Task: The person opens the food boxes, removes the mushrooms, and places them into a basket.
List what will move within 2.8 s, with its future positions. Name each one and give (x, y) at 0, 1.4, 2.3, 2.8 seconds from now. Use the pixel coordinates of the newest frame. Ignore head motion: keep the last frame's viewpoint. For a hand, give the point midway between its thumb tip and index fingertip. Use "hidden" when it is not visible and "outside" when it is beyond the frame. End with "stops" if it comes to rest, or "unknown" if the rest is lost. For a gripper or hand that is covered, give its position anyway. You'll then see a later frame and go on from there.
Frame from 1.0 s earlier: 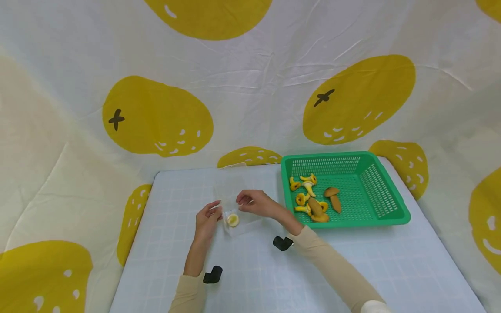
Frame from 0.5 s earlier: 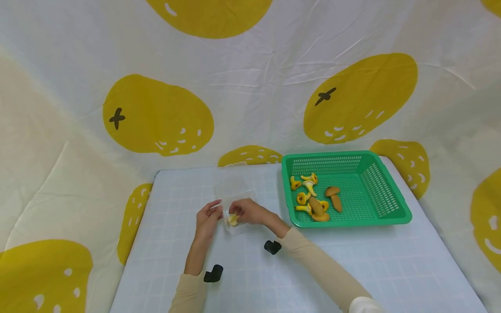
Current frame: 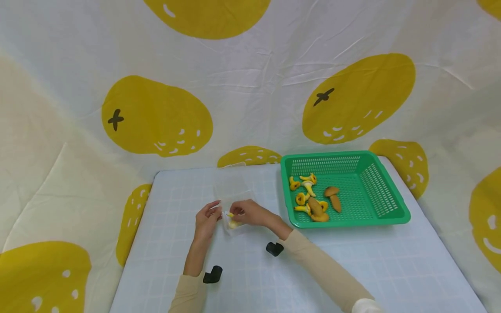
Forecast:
small yellow mushroom: (233, 221) (269, 191) (306, 181) (318, 186)
right hand: (230, 219) (270, 185) (310, 174) (319, 180)

